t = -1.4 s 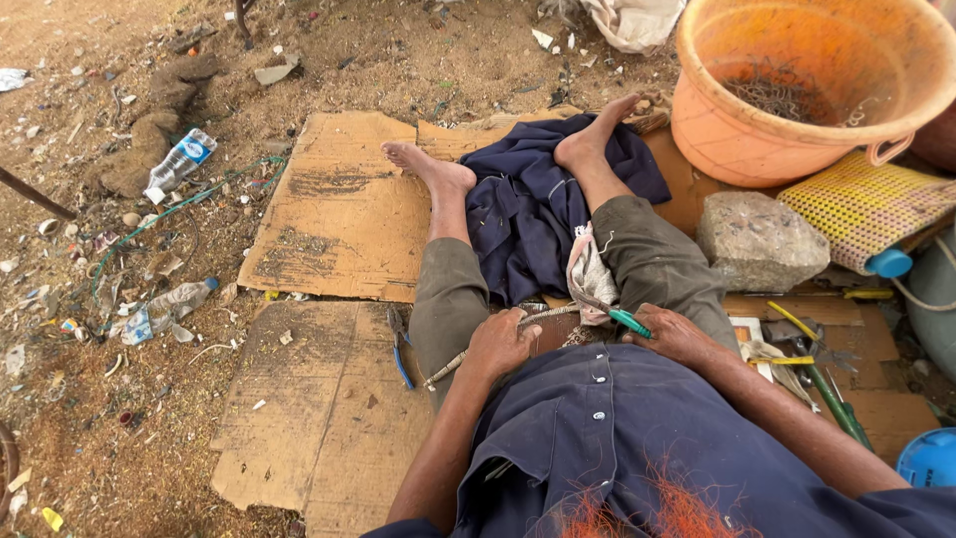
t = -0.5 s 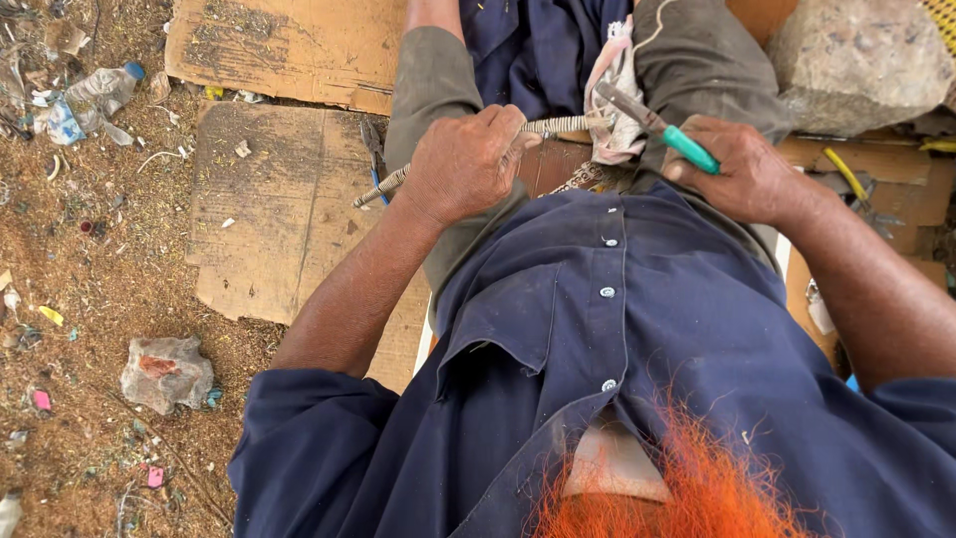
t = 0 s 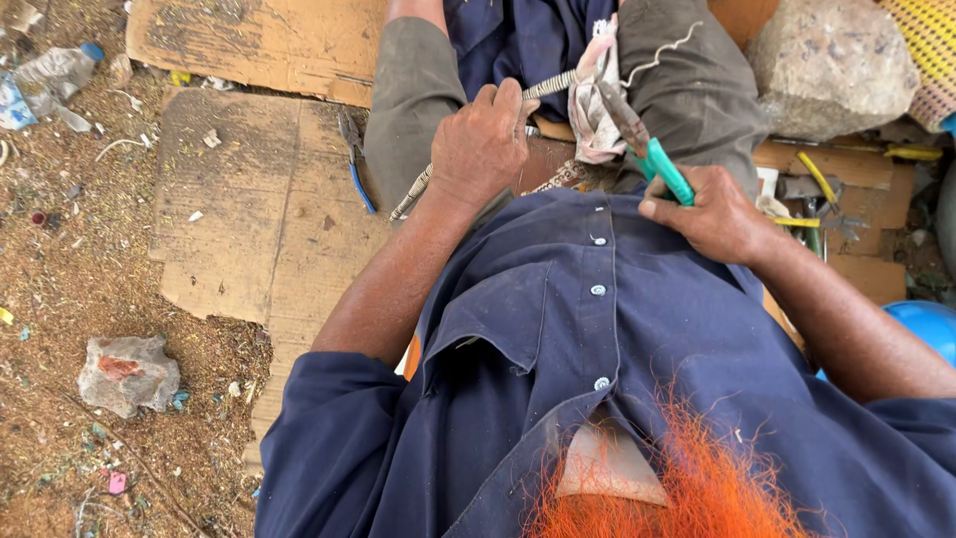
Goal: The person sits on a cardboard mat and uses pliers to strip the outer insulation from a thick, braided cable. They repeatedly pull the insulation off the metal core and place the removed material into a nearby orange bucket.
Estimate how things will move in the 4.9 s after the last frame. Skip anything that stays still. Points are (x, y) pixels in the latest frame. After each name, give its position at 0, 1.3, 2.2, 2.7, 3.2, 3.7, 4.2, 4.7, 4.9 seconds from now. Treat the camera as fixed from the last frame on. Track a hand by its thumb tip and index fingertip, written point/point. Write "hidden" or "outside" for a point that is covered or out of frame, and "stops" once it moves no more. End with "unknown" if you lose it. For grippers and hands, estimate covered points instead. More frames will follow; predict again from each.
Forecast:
green-handled pliers: (647, 146) (651, 121) (684, 182) (876, 32) (779, 73) (690, 111) (667, 131) (689, 136) (687, 140)
thick wire-wrapped cable: (485, 120) (497, 142) (461, 88) (513, 70) (514, 99) (520, 115) (528, 121) stops
left hand: (538, 106)/(512, 111) (546, 131)/(523, 134) (501, 73)/(480, 72) (525, 71)/(502, 86) (535, 93)/(524, 117) (546, 96)/(537, 140) (559, 108)/(545, 132) (564, 120)/(553, 122) (569, 128)/(552, 126)
right hand: (648, 209)/(659, 210) (657, 173)/(676, 167) (687, 217)/(696, 206) (814, 84)/(840, 79) unknown

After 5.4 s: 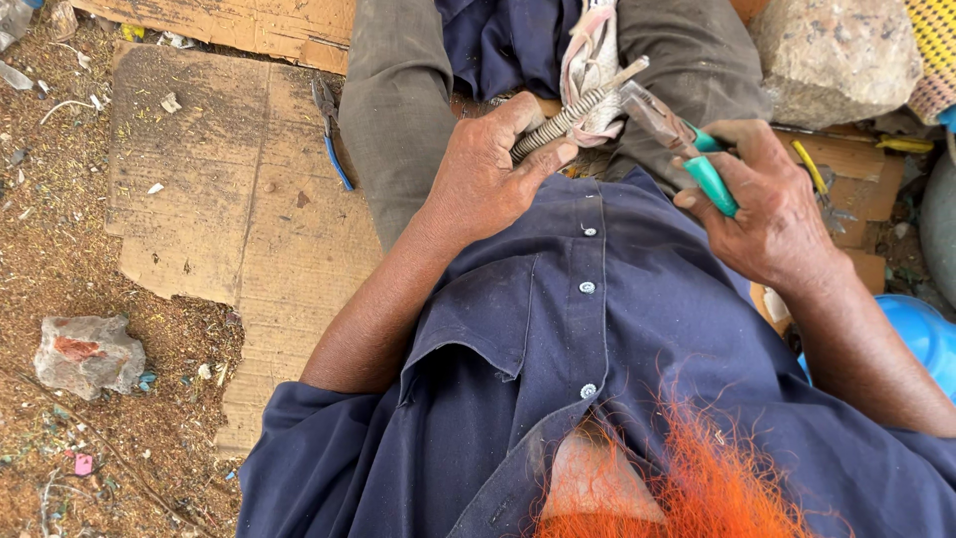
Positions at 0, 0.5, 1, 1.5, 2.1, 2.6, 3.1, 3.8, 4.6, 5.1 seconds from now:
green-handled pliers: (681, 143) (670, 141) (669, 137) (669, 159) (678, 177) (713, 146) (692, 169) (683, 179) (673, 175) (698, 156)
thick wire-wrapped cable: (527, 145) (533, 152) (542, 155) (521, 147) (497, 144) (493, 153) (485, 174) (501, 179) (519, 145) (503, 159)
left hand: (575, 149)/(556, 135) (580, 148)/(553, 144) (571, 136)/(571, 168) (572, 137)/(564, 133) (548, 141)/(532, 124) (539, 147)/(519, 153) (551, 184)/(520, 182) (560, 191)/(518, 191) (560, 130)/(538, 143) (554, 144)/(527, 160)
right hand: (680, 202)/(687, 162) (674, 184)/(690, 164) (668, 176)/(695, 166) (670, 216)/(683, 198) (719, 215)/(709, 252) (721, 209)/(736, 159) (723, 220)/(735, 176) (695, 227)/(693, 232) (686, 221)/(689, 244) (704, 202)/(722, 170)

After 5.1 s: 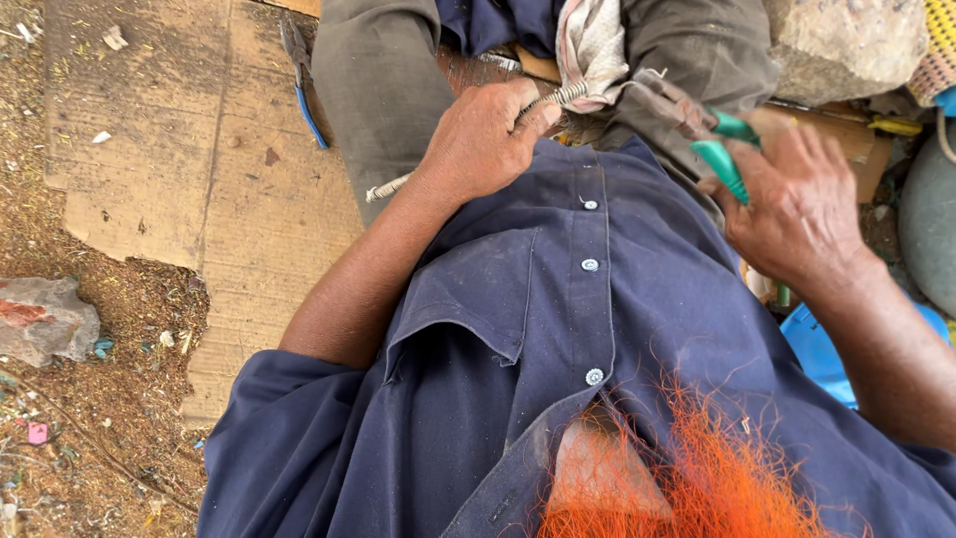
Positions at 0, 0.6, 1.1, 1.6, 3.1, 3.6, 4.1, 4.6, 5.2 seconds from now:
green-handled pliers: (702, 131) (665, 128) (732, 148) (668, 141) (678, 102) (654, 66) (641, 69) (646, 85) (642, 97)
thick wire-wrapped cable: (500, 126) (482, 147) (510, 162) (490, 80) (507, 51) (533, 59) (532, 72) (515, 71) (481, 69)
left hand: (557, 111)/(526, 129) (548, 139)/(518, 154) (560, 186)/(552, 171) (556, 70)/(521, 79) (534, 46)/(505, 74) (568, 47)/(537, 66) (578, 57)/(545, 71) (564, 61)/(533, 69) (563, 78)/(530, 72)
right hand: (705, 179)/(725, 147) (723, 161)/(723, 143) (755, 192)/(735, 180) (681, 199)/(685, 212) (673, 162)/(651, 151) (664, 133)/(617, 124) (667, 108)/(609, 111) (680, 108)/(627, 138) (675, 116)/(617, 118)

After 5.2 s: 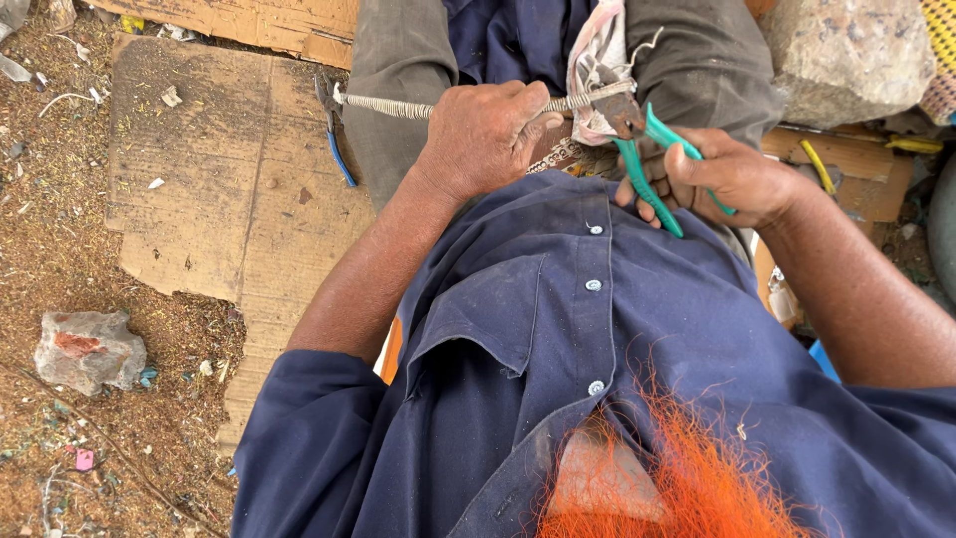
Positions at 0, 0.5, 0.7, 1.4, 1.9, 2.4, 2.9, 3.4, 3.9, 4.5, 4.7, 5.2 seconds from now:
green-handled pliers: (639, 134) (639, 134) (633, 136) (633, 142) (636, 140) (607, 98) stops
thick wire-wrapped cable: (485, 114) (477, 108) (470, 110) (469, 106) (477, 105) (463, 95) (514, 188) (566, 336) (551, 335) (593, 239) (601, 123) (512, 106)
white and pink rag: (600, 69) (600, 69) (600, 69) (600, 69) (600, 69) (600, 69) (617, 70) (628, 82) (638, 51) (609, 16) stops
left hand: (563, 119)/(532, 114) (554, 125)/(528, 113) (545, 131)/(528, 116) (547, 129)/(538, 107) (549, 131)/(547, 108) (531, 70)/(497, 77) (605, 268)/(558, 268) (629, 391)/(600, 395) (668, 392)/(640, 373) (681, 308)/(635, 257) (643, 155)/(625, 132) (510, 43)/(520, 47)
right hand: (674, 150)/(620, 152) (675, 148)/(622, 145) (673, 153)/(623, 149) (660, 168)/(621, 141) (634, 200)/(621, 197) (600, 134)/(594, 151) (633, 73)/(648, 72) (645, 59)/(655, 55) (659, 35)/(657, 48) (704, 79)/(698, 84) (706, 67)/(698, 69) (628, 110)/(635, 96)

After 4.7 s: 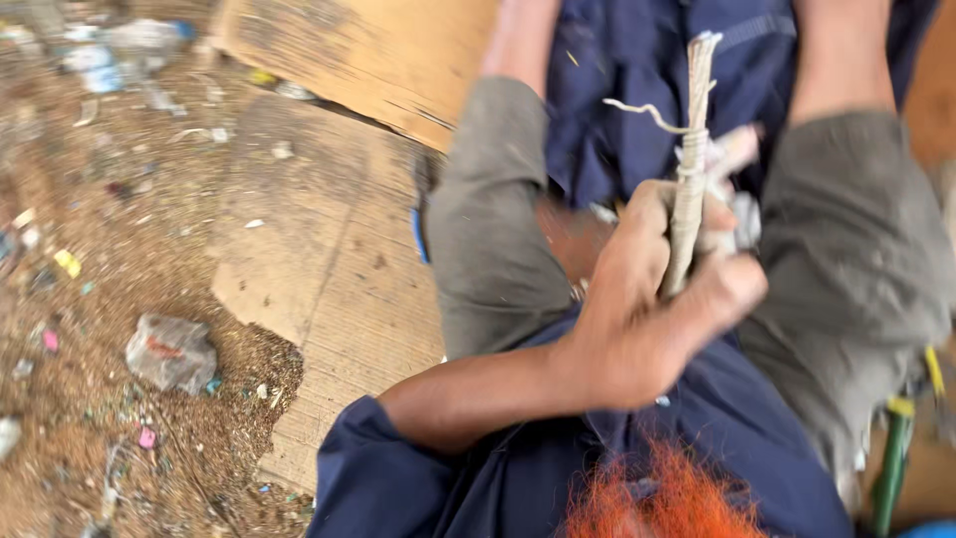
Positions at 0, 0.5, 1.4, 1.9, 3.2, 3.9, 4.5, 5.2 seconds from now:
green-handled pliers: (678, 151) (678, 151) (657, 129) (715, 138) (782, 164) (719, 158) (846, 120) (725, 193)
thick wire-wrapped cable: (686, 224) (577, 143) (581, 136) (581, 114) (584, 159) (594, 119) (622, 172) (537, 117)
left hand: (729, 267)/(709, 234) (582, 82)/(592, 86) (582, 93)/(610, 82) (577, 82)/(611, 90) (575, 134)/(568, 182) (617, 96)/(606, 131) (691, 160)/(667, 157) (609, 115)/(577, 115)
right hand: (791, 132)/(781, 131) (696, 154)/(705, 139) (630, 177)/(660, 147) (695, 172)/(692, 167) (678, 230)/(672, 212) (657, 232)/(672, 230) (888, 183)/(875, 136) (759, 250)/(763, 228)

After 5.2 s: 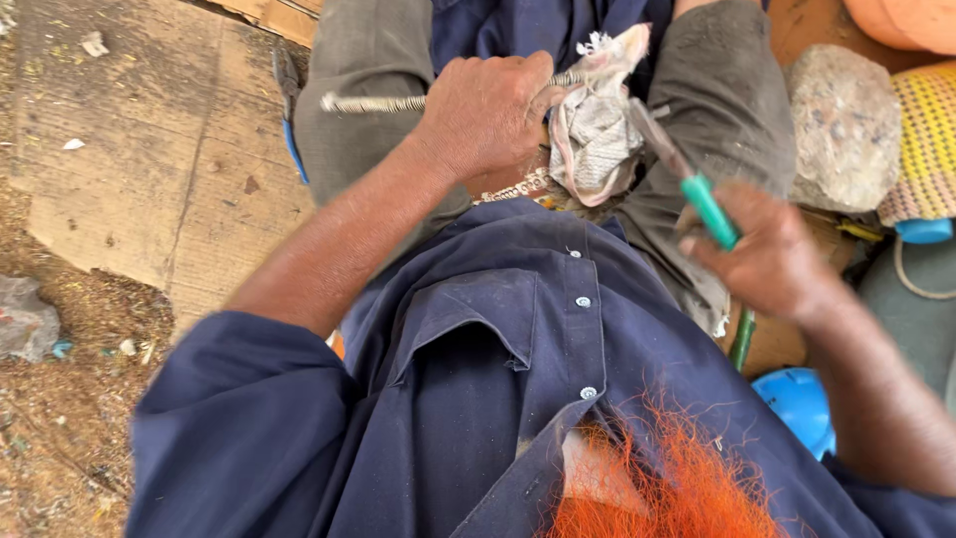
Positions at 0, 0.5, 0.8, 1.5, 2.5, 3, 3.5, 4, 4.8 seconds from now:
green-handled pliers: (689, 178) (669, 195) (911, 73) (734, 105) (656, 175) (648, 203) (638, 162) (684, 106) (949, 14)
thick wire-wrapped cable: (485, 96) (497, 112) (459, 123) (479, 155) (484, 170) (469, 123) (477, 141) (468, 148) (488, 127)
left hand: (559, 101)/(527, 98) (575, 126)/(546, 113) (528, 109)/(493, 111) (549, 162)/(524, 157) (555, 193)/(528, 181) (538, 117)/(509, 118) (542, 152)/(529, 139) (539, 157)/(524, 147) (546, 124)/(517, 120)
right hand: (686, 247)/(689, 227) (676, 237)/(679, 218) (872, 104)/(876, 109) (711, 166)/(719, 150) (663, 221)/(671, 210) (645, 256)/(655, 247) (628, 198)/(647, 191) (695, 162)/(706, 147) outside

